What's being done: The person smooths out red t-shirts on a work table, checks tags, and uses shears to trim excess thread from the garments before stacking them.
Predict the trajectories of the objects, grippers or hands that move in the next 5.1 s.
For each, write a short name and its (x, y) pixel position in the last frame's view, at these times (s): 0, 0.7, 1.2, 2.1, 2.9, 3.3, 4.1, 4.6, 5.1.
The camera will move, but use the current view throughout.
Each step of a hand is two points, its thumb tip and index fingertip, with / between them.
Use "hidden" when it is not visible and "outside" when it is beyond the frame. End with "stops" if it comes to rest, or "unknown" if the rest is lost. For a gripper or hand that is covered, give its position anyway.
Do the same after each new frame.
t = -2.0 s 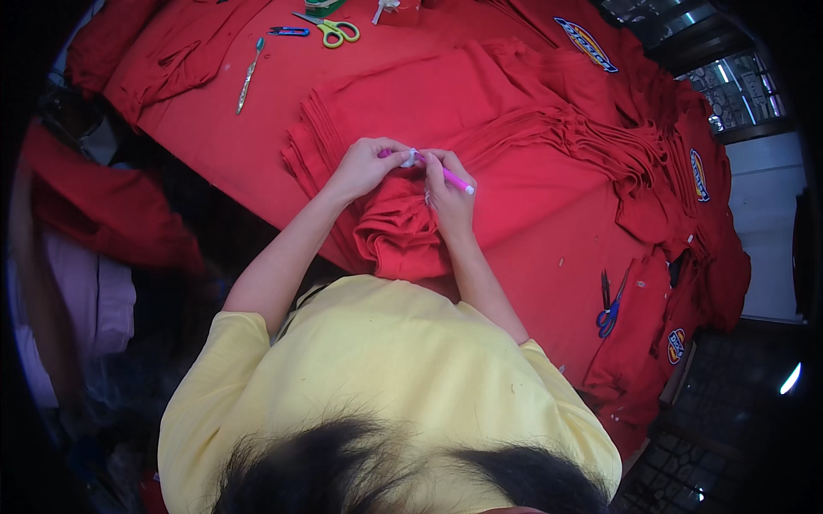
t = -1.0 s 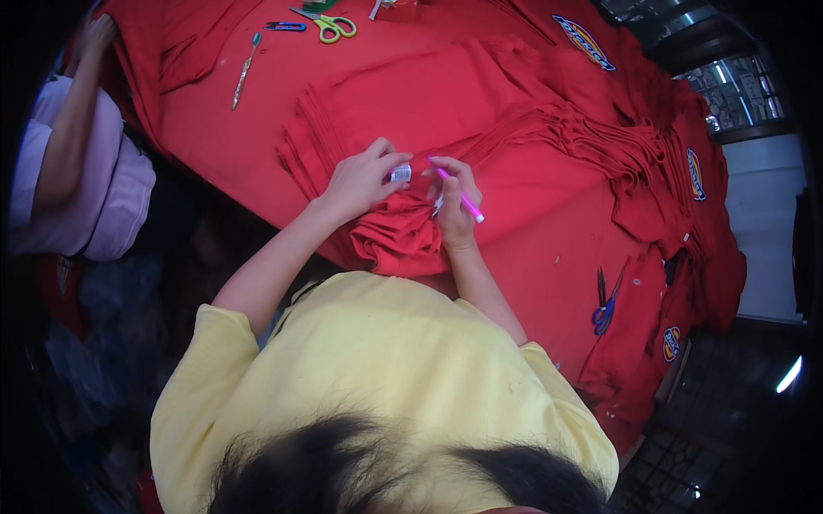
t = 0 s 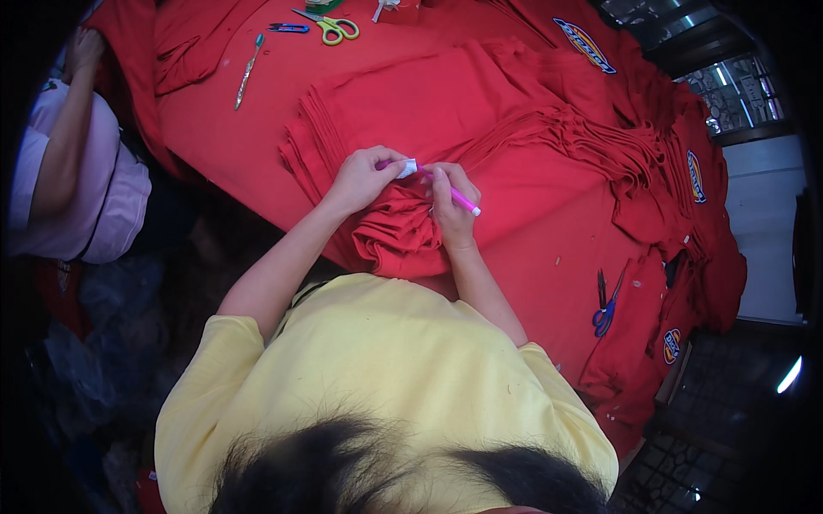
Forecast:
pink marker pen: (455, 194) (463, 182) (536, 368) (517, 376) (612, 265) (559, 161) (614, 207) (474, 34) outside
pink marker cap: (383, 164) (445, 261) (484, 323) (499, 372) hidden hidden hidden hidden hidden
stack of red t-shirts: (417, 134) (425, 127) (467, 205) (467, 205) (494, 191) (466, 182) (508, 165) (491, 145) (499, 142)
left hand: (401, 165)/(403, 162) (412, 162)/(417, 159) (478, 335)/(506, 330) (488, 370)/(524, 338) (432, 97)/(413, 72) (370, 160)/(348, 143) (491, 65)/(488, 41) (406, 86)/(382, 51) (410, 87)/(389, 55)
right hand: (438, 170)/(429, 168) (456, 172)/(471, 146) (555, 364)/(552, 342) (514, 368)/(509, 363) (608, 256)/(621, 256) (550, 167)/(588, 147) (604, 206)/(627, 210) (472, 30)/(489, 14) outside

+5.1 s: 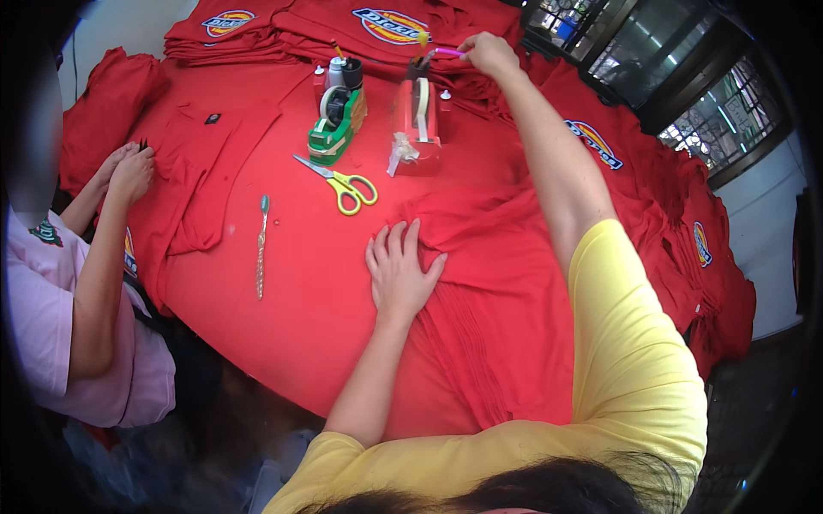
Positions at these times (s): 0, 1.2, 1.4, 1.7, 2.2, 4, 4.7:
pink marker pen: (449, 53) (420, 58) (420, 58) (420, 58) hidden hidden hidden
stack of red t-shirts: (508, 302) (508, 302) (508, 302) (508, 302) (508, 302) (560, 331) (564, 343)
left hand: (438, 257)/(410, 222) (432, 247)/(405, 222) (426, 250)/(396, 220) (533, 375)/(531, 344) (529, 399)/(535, 381) (559, 357)/(558, 346) (557, 355)/(557, 346)
right hand: (459, 57)/(457, 50) (552, 371)/(557, 354) (545, 373)/(553, 356) (559, 370)/(565, 354) (571, 410)/(563, 409) (571, 356)/(564, 354) (565, 360)/(561, 357)

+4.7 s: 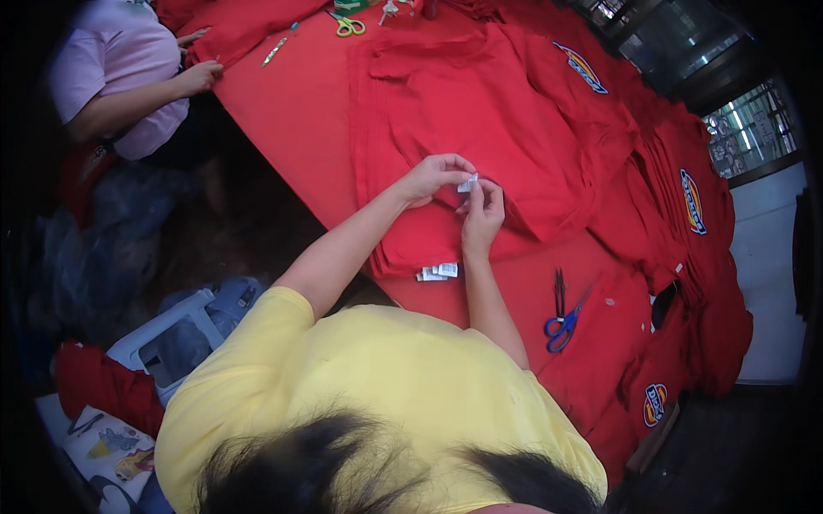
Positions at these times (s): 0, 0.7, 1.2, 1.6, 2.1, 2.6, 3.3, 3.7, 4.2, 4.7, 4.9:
stack of red t-shirts: (469, 148) (479, 128) (476, 136) (478, 171) (476, 170) (473, 160) (471, 139) stops
left hand: (467, 175)/(472, 171) (469, 182)/(474, 177) (469, 179)/(472, 171) (424, 242)/(438, 223) (384, 118)/(379, 116) (384, 56)/(382, 49) (406, 44)/(393, 47) (418, 104)/(415, 73) (397, 165)/(386, 146) (382, 173)/(369, 176) (377, 178)/(363, 181)
right hand: (476, 185)/(474, 183) (477, 187)/(475, 190) (476, 188)/(475, 185) (470, 264)/(464, 268) (408, 250)/(417, 217) (386, 265)/(392, 230) (530, 206)/(553, 199) (537, 245)/(551, 239) (550, 330)/(570, 318) (548, 334)/(570, 321) (556, 338)/(568, 328)

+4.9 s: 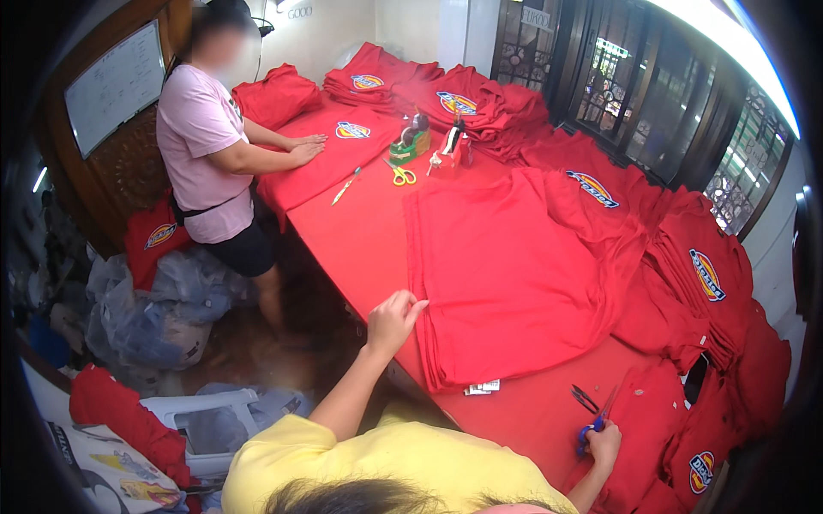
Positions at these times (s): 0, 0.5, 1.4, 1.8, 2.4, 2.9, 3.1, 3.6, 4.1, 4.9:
stack of red t-shirts: (512, 276) (512, 276) (512, 276) (512, 276) (496, 290) (491, 300) (496, 295) (494, 297) (502, 292) (510, 285)
blue-handled shears: (598, 423) (600, 416) (535, 287) (545, 292) (520, 355) (484, 365) (482, 359) (474, 368) (484, 353) (499, 350)
left hand: (429, 309)/(417, 312) (404, 196)/(403, 198) (445, 309)/(427, 300) (438, 295)/(426, 297) (448, 242)/(455, 246) (441, 314)/(432, 308) (444, 318)/(435, 313) (441, 310)/(431, 303) (461, 313)/(464, 305) (474, 315)/(482, 306)
right hand: (591, 433)/(602, 422) (598, 416)/(602, 404) (548, 321)/(556, 299) (548, 317)/(558, 298) (509, 381)/(527, 358) (481, 391)/(485, 375) (482, 381)/(475, 372) (473, 390)/(471, 380) (473, 394)/(491, 367) (484, 388)/(508, 361)

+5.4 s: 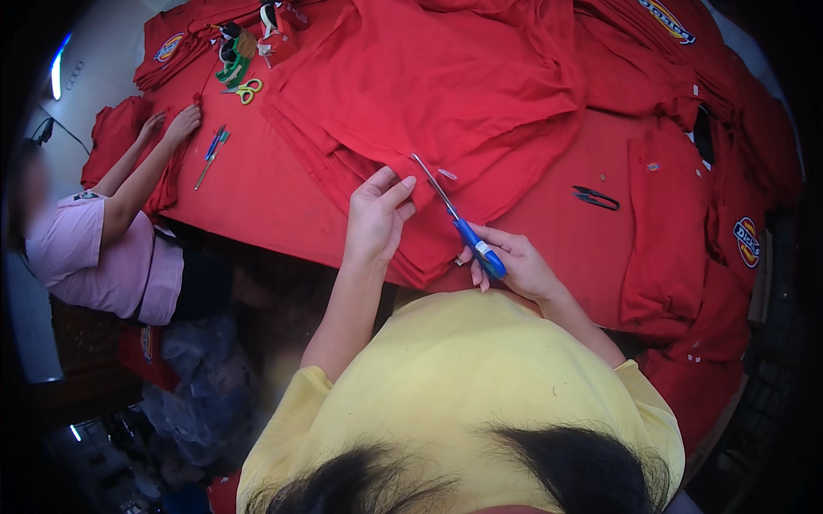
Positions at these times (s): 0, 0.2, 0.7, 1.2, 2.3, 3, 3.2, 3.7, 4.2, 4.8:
stack of red t-shirts: (431, 116) (431, 116) (431, 116) (431, 117) (422, 132) (422, 131) (422, 130) (423, 128) stops
blue-handled shears: (460, 225) (462, 224) (464, 224) (458, 216) (449, 231) (442, 238) (442, 232) (444, 223) (444, 212) (440, 208)
left hand: (412, 178)/(413, 161) (411, 178)/(413, 161) (411, 178)/(415, 160) (420, 197)/(411, 162) (405, 213)/(391, 174) (389, 209)/(373, 174) (399, 212)/(384, 174) (398, 201)/(388, 165) (402, 192)/(385, 153) (395, 183)/(380, 146)
right hand: (481, 250)/(463, 225) (478, 250)/(469, 215) (482, 252)/(474, 216) (477, 246)/(470, 212) (468, 259)/(455, 230) (465, 266)/(452, 230) (463, 257)/(450, 221) (464, 247)/(452, 216) (465, 239)/(454, 203) (465, 234)/(449, 199)

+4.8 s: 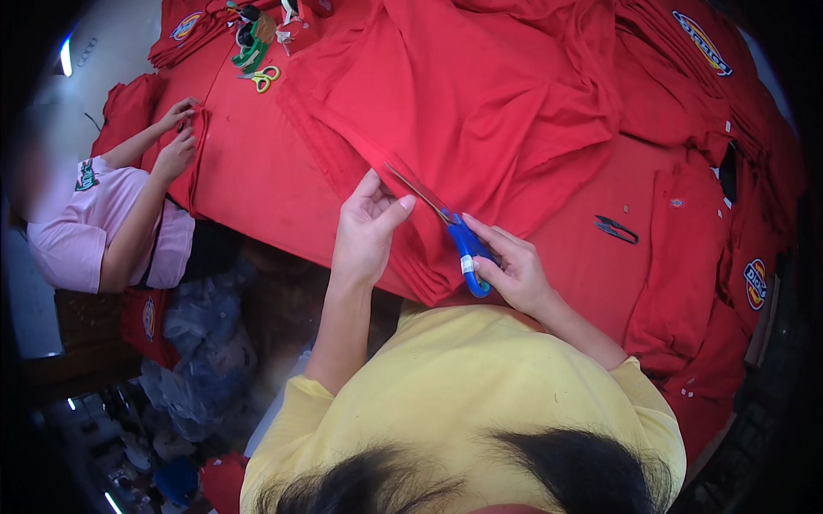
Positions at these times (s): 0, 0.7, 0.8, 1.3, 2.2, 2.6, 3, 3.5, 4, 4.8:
stack of red t-shirts: (453, 135) (451, 135) (451, 138) (447, 133) (447, 131) (447, 124) (448, 120) (444, 114) stops
blue-handled shears: (457, 227) (472, 168) (484, 192) (518, 188) (443, 193) (432, 180) (427, 171) (415, 158) (418, 150) (410, 151)
left hand: (413, 201)/(400, 157) (450, 226)/(447, 211) (438, 216)/(439, 207) (374, 158)/(384, 150) (390, 159)/(387, 134) (387, 153)/(383, 130) (389, 152)/(380, 121) (377, 136)/(368, 106) (376, 131)/(373, 107) (349, 114)/(352, 99)
right hand: (479, 257)/(467, 218) (467, 210)/(482, 164) (472, 232)/(486, 186) (514, 230)/(522, 186) (457, 225)/(457, 180) (450, 211)/(447, 169) (450, 195)/(440, 157) (435, 189)/(427, 146) (436, 181)/(431, 141) (427, 188)/(428, 140)

